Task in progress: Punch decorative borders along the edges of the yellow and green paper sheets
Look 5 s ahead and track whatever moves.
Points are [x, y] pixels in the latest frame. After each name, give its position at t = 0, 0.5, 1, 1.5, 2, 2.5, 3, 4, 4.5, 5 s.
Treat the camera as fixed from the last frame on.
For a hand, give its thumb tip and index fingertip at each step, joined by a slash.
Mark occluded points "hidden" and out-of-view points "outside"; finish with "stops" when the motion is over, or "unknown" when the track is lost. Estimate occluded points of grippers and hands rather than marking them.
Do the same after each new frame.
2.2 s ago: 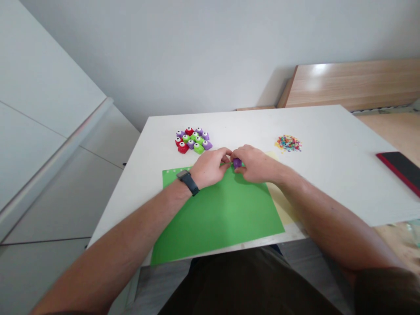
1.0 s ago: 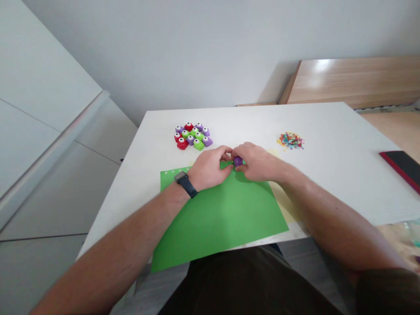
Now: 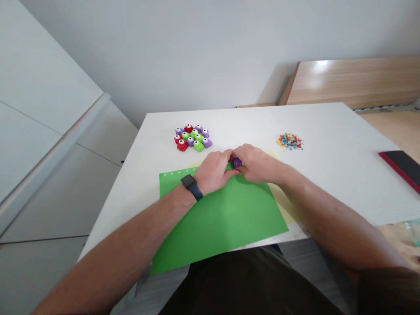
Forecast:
left hand: [240, 172]/[237, 159] [241, 175]/[237, 156] [229, 165]/[233, 155] [228, 164]/[232, 157] [228, 165]/[232, 158] [227, 164]/[232, 158] [227, 165]/[232, 158] [228, 165]/[232, 158] [235, 170]/[234, 156] [243, 172]/[239, 157]

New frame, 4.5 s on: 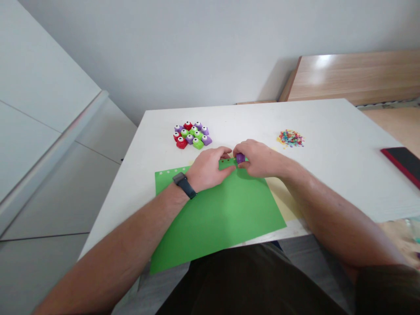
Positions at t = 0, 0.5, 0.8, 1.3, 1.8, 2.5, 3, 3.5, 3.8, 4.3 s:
left hand: [235, 168]/[234, 153] [243, 170]/[239, 154] [243, 168]/[239, 156] [243, 168]/[240, 156] [236, 164]/[235, 151] [227, 161]/[232, 155] [228, 162]/[232, 155] [229, 162]/[232, 155] [239, 170]/[235, 153] [243, 169]/[240, 155]

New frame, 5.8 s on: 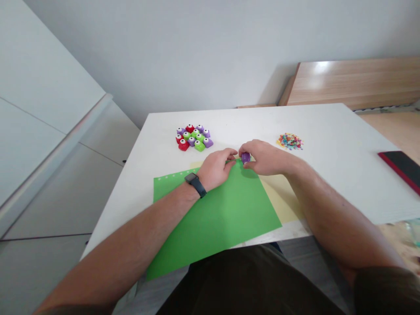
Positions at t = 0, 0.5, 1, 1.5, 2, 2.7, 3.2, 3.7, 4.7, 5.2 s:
left hand: [235, 162]/[239, 154] [231, 161]/[236, 155] [231, 161]/[236, 155] [233, 161]/[239, 154] [234, 160]/[241, 154] [235, 160]/[241, 153] [238, 167]/[242, 153] [247, 170]/[242, 157] stops

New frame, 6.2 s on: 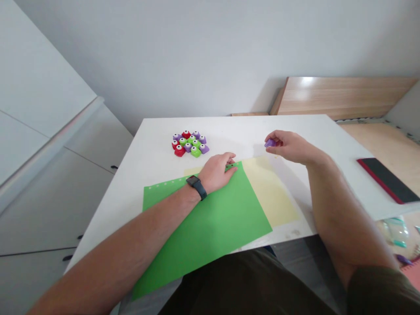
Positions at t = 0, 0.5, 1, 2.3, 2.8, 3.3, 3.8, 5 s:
purple craft punch: [270, 144] [282, 143] [283, 142] [276, 146] [274, 149] [274, 147] [276, 145] [279, 159]
right hand: [268, 150]/[266, 144] [279, 144]/[279, 143] [284, 136]/[281, 144] [272, 145]/[272, 147] [268, 150]/[268, 150] [273, 143]/[272, 147] [276, 134]/[275, 148] [278, 162]/[283, 162]

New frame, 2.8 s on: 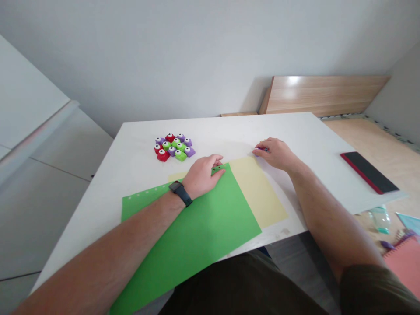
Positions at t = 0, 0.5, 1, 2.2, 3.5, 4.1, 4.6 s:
purple craft punch: [261, 149] [261, 146] [263, 145] [267, 158] [269, 140] [272, 156] [273, 153]
right hand: [255, 149]/[256, 150] [259, 142]/[259, 146] [262, 133]/[262, 147] [265, 161]/[271, 161] [272, 134]/[268, 142] [272, 157]/[276, 158] [273, 155]/[277, 156]

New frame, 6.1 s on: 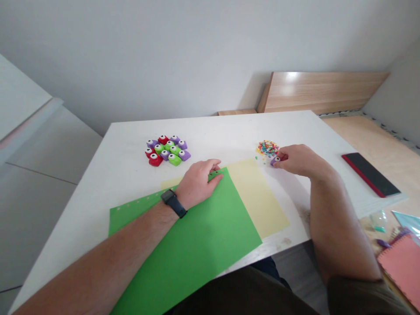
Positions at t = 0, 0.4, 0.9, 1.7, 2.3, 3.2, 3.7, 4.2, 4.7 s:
purple craft punch: [276, 161] [268, 161] [261, 157] [266, 149] [274, 156] [267, 147] [271, 152] stops
right hand: [274, 163]/[280, 163] [268, 164]/[273, 163] [262, 159]/[267, 160] [265, 151]/[268, 150] [273, 160]/[276, 159] [271, 143]/[265, 150] [268, 152]/[270, 152] [269, 159]/[270, 158] [269, 156]/[269, 154]

